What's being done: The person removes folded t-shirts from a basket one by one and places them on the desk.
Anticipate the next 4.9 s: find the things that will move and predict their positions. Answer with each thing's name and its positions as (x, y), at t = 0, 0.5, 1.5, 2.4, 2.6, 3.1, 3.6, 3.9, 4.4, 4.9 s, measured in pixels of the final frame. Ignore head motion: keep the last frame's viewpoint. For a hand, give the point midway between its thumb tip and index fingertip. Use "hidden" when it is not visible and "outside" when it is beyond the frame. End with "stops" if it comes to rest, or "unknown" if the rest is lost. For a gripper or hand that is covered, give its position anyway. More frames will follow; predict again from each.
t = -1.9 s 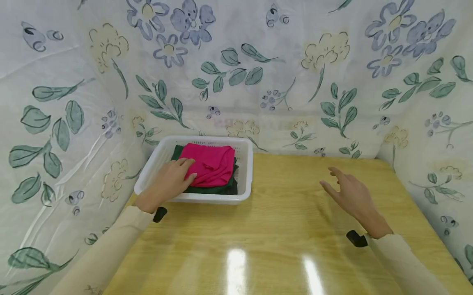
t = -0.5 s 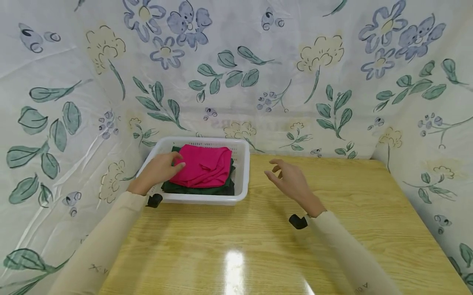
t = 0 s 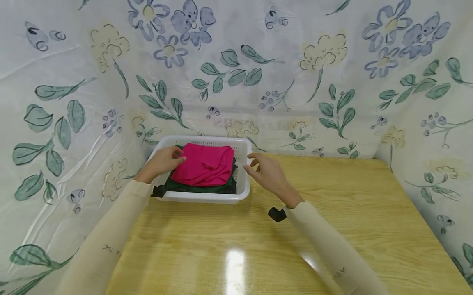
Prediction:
right hand: (234, 162) (217, 160) (210, 157) (203, 158) (203, 158) (204, 159) (203, 159) (203, 160) (207, 156) (205, 154)

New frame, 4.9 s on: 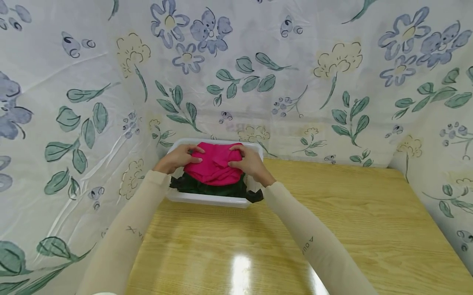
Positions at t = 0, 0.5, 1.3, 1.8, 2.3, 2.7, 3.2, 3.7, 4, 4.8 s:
folded pink t-shirt: (216, 163) (217, 167) (221, 168) (222, 164) (228, 158) (239, 156) (254, 155) (273, 156) (282, 158) (297, 170)
left hand: (193, 156) (195, 162) (200, 165) (198, 159) (202, 154) (212, 152) (228, 152) (245, 153) (255, 156) (270, 167)
right hand: (217, 157) (218, 159) (222, 159) (224, 157) (231, 152) (242, 150) (259, 150) (277, 152) (286, 154) (298, 165)

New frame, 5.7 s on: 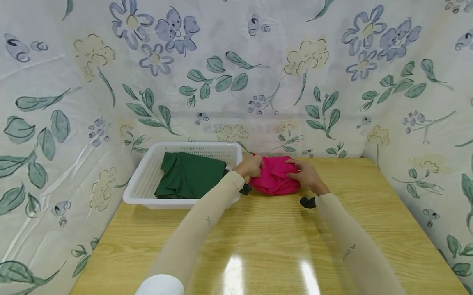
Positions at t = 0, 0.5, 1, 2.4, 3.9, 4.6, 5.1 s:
left hand: (249, 171) (246, 173) (249, 174) (228, 153) (177, 158) (162, 164) (160, 168)
right hand: (273, 167) (274, 169) (276, 169) (262, 152) (214, 157) (201, 166) (196, 168)

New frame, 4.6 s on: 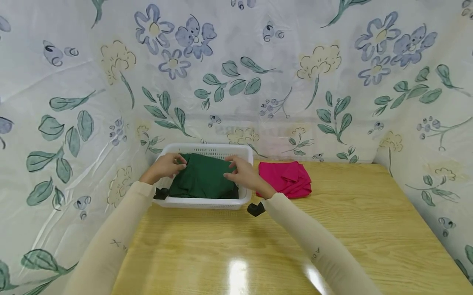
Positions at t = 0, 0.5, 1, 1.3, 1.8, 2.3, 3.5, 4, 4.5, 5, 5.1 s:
folded dark green t-shirt: (204, 175) (204, 175) (204, 175) (204, 175) (201, 176) (201, 176) (204, 171) (207, 167) (210, 166) (216, 163) (217, 163)
left hand: (176, 164) (174, 168) (176, 167) (177, 166) (175, 167) (177, 169) (181, 164) (182, 160) (185, 158) (191, 157) (192, 156)
right hand: (213, 167) (209, 169) (208, 172) (209, 173) (208, 171) (206, 170) (206, 168) (210, 163) (216, 160) (223, 158) (224, 158)

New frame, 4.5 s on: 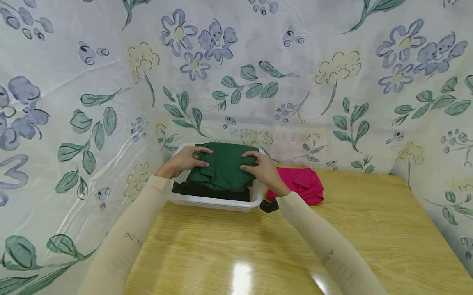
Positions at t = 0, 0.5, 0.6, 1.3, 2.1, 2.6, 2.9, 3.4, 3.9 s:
folded dark green t-shirt: (223, 166) (230, 164) (231, 164) (249, 159) (272, 161) (285, 164) (294, 167) (309, 172) (328, 177)
left hand: (200, 158) (205, 156) (206, 156) (223, 151) (246, 152) (259, 156) (267, 159) (284, 163) (300, 167)
right hand: (230, 161) (236, 160) (238, 159) (255, 156) (278, 159) (292, 163) (300, 167) (316, 172) (332, 177)

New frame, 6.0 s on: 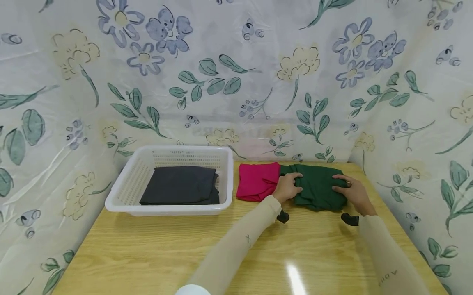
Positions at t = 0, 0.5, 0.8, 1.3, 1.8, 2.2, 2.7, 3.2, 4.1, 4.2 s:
left hand: (290, 181) (288, 182) (286, 184) (283, 183) (271, 168) (255, 165) (235, 165) (215, 162) (172, 159) (168, 160)
right hand: (318, 181) (320, 183) (321, 182) (324, 179) (307, 170) (289, 166) (265, 163) (242, 162) (198, 173) (195, 175)

